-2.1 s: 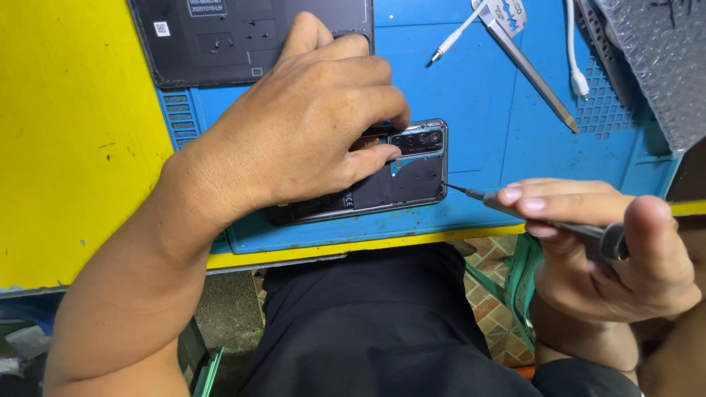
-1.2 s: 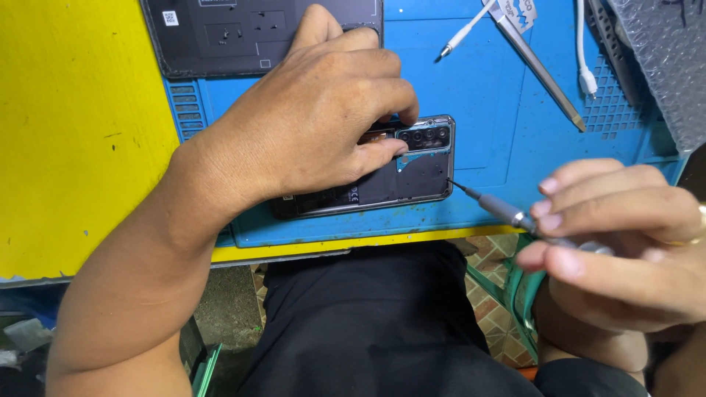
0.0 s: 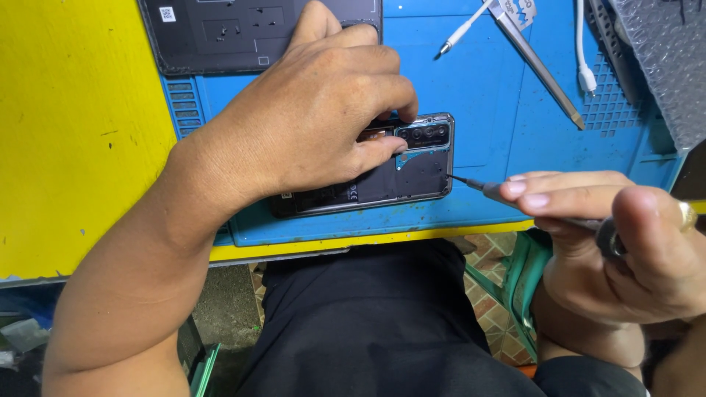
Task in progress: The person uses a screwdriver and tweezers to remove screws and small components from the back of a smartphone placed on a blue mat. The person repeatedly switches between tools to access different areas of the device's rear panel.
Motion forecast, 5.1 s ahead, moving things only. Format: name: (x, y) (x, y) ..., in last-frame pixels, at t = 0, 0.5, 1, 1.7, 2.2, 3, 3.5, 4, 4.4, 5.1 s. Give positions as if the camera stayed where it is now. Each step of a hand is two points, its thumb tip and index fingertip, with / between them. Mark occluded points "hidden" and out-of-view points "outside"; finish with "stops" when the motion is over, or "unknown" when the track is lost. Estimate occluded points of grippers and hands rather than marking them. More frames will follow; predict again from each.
gray precision screwdriver: (534, 205) (511, 205) (511, 207) (515, 204) (532, 222) (486, 226) (453, 228) (474, 225) (485, 231) (490, 236)
left hand: (405, 149)/(399, 118) (402, 151)/(398, 119) (404, 150)/(397, 122) (404, 148)/(392, 125) (403, 144)/(398, 118) (401, 144)/(397, 118) (400, 143)/(393, 117) (391, 132)/(393, 114) (393, 132)/(394, 113) (415, 154)/(395, 187)
right hand: (550, 202)/(640, 193) (539, 206)/(596, 198) (526, 229)/(563, 231) (520, 202)/(571, 225) (552, 228)/(639, 225) (508, 228)/(570, 231) (468, 256)/(490, 249) (477, 245)/(525, 222) (524, 273)/(494, 247) (495, 255)/(518, 261)

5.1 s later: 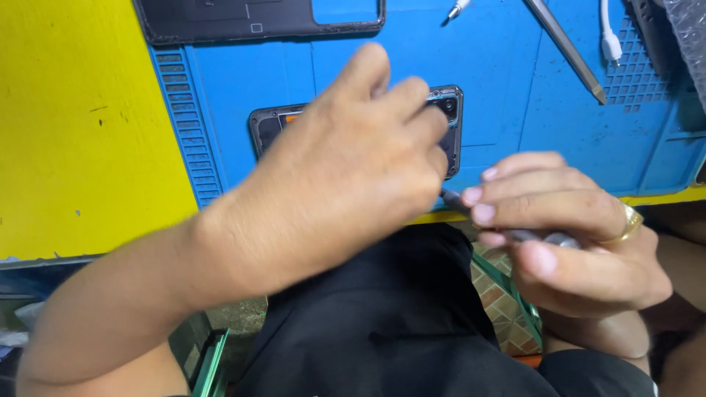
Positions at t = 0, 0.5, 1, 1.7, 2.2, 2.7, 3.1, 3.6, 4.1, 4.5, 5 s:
opened smartphone: (355, 143) (355, 143) (355, 143) (348, 151) (346, 143) (340, 135) stops
gray precision screwdriver: (496, 223) (574, 177) (611, 4) (598, 34) stops
metal tweezers: (648, 31) (648, 31) hidden hidden hidden hidden (509, 181) (495, 171) (489, 168) (493, 164) (497, 160)
bubble wrap pouch: (692, 35) (692, 35) (692, 35) outside outside outside outside stops
left hand: (418, 136)/(397, 171) (405, 143)/(389, 196) (437, 160)/(429, 171) (388, 193)/(379, 114) (393, 185)/(396, 112) (386, 173)/(404, 115) (399, 166)/(413, 114) (397, 168)/(413, 114) (399, 158)/(409, 113) (407, 154)/(410, 106) (403, 151)/(410, 110)
right hand: (500, 242)/(525, 247) (569, 180)/outside outside outside outside unknown

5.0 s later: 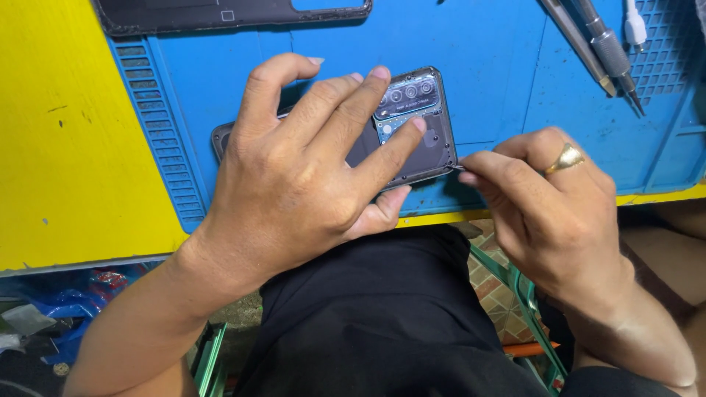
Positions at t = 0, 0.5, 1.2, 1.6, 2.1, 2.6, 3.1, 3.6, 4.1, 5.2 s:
opened smartphone: (336, 142) (335, 143) (333, 142) (340, 123) (340, 123) (340, 123) (340, 123) (326, 111) (328, 115) (330, 116)
gray precision screwdriver: (606, 49) (606, 49) (606, 49) (606, 49) (606, 49) (606, 49) outside (550, 131) (522, 181) (526, 190)
metal tweezers: (502, 176) (494, 188) (487, 209) (481, 247) (475, 243) outside outside stops
left hand: (404, 165)/(411, 126) (407, 161)/(411, 128) (436, 195)/(438, 155) (441, 232)/(403, 234) (405, 257)/(378, 235) (329, 290)/(298, 298) (331, 276)/(288, 278) (344, 159)/(335, 84) (340, 164)/(345, 78) (346, 164)/(342, 89)
right hand: (467, 172)/(468, 158) (444, 190)/(445, 186) (435, 202)/(428, 176) (430, 246)/(422, 223) (439, 241)/(422, 217) outside (660, 47)/outside (535, 136)/(662, 86) (508, 177)/(536, 190) (519, 230)/(536, 182)

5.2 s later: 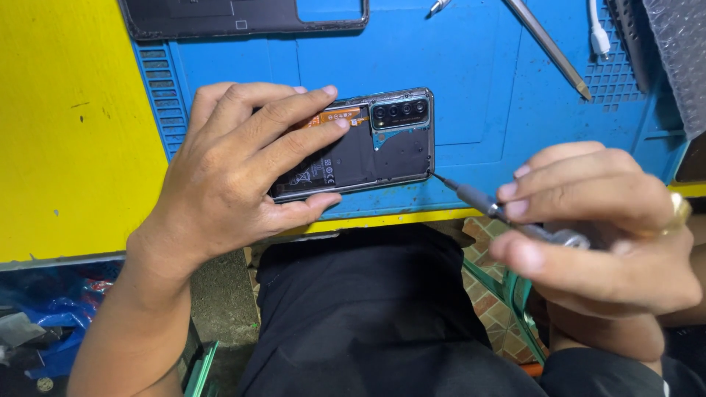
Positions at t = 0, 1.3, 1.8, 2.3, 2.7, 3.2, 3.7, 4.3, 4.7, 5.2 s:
opened smartphone: (329, 146) (330, 142) (326, 141) (338, 138) (354, 138) (354, 131) (339, 123) stops
gray precision screwdriver: (505, 214) (506, 197) (583, 166) (624, 12) (598, 38) stops
metal tweezers: (633, 42) (633, 42) (633, 42) (661, 6) outside outside (595, 47) (460, 161) (460, 163) (458, 170)
bubble wrap pouch: (682, 53) (682, 53) (682, 53) (682, 53) outside hidden hidden hidden hidden hidden
left hand: (342, 189)/(340, 124) (342, 187)/(342, 118) (341, 193)/(342, 115) (403, 161)/(400, 156) (354, 149)/(353, 146) (344, 153)/(327, 166) (378, 150)/(366, 157) (371, 142)/(366, 153) stops
right hand: (499, 250)/(512, 208) (497, 240)/(544, 227) (596, 153)/outside outside outside outside (630, 51)/(634, 7) (450, 176)/(435, 167) (433, 178)/(437, 176) (432, 182)/(430, 177)

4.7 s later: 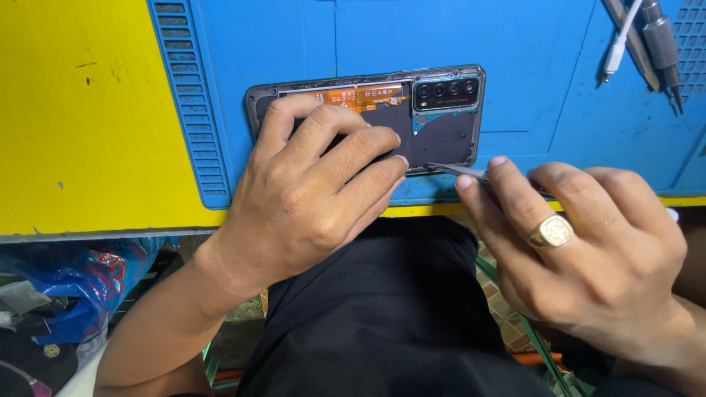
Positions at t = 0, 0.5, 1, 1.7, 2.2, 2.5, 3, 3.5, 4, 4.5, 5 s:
opened smartphone: (365, 126) (367, 126) (373, 123) (370, 130) (369, 133) (366, 132) (365, 135) (367, 138) (374, 143) (374, 145) (372, 149)
metal tweezers: (505, 181) (502, 187) (500, 199) (500, 203) (501, 202) (497, 201) (490, 194) (498, 202) (558, 204) (551, 208) (544, 212)
left hand: (405, 151)/(397, 163) (406, 152)/(398, 162) (415, 152)/(406, 160) (429, 149)/(422, 163) (423, 146)/(421, 165) (404, 152)/(366, 159) (401, 153)/(390, 161) (401, 159)/(393, 164) (421, 171)/(416, 175) (467, 165)/(468, 176) (477, 161)/(476, 178)
right hand: (467, 190)/(471, 187) (464, 192)/(462, 187) (486, 188)/(463, 185) (481, 178)/(461, 187) (486, 186)/(466, 191) (489, 191)/(464, 186) (456, 205)/(451, 194) (444, 204)/(456, 203) (544, 197)/(518, 192) (540, 219)/(508, 194) (519, 218)/(506, 203)

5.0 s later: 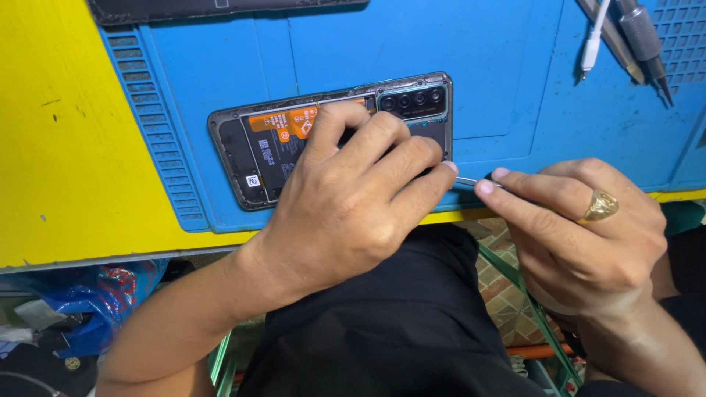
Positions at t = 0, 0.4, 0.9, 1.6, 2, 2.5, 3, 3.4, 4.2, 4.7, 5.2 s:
metal tweezers: (518, 194) (518, 176) (533, 175) (525, 157) (520, 158) (512, 158) (526, 140) (533, 145) (530, 165) (529, 157) (526, 163)
left hand: (440, 146)/(441, 163) (390, 133)/(396, 143) (384, 132)/(388, 145) (389, 138)/(392, 152) (388, 137)/(389, 152) (423, 152)/(404, 162) (402, 132)/(397, 150) (396, 131)/(400, 147) (405, 137)/(401, 150) (398, 137)/(400, 151) (401, 143)/(399, 153)
right hand: (496, 202)/(481, 188) (508, 181)/(484, 162) (473, 183)/(493, 158) (504, 181)/(477, 155) (508, 173)/(471, 151) (512, 162)/(467, 158) (513, 158)/(478, 135) (483, 140)/(480, 138) (495, 188)/(480, 160) (481, 171)/(477, 151) (485, 174)/(476, 153)

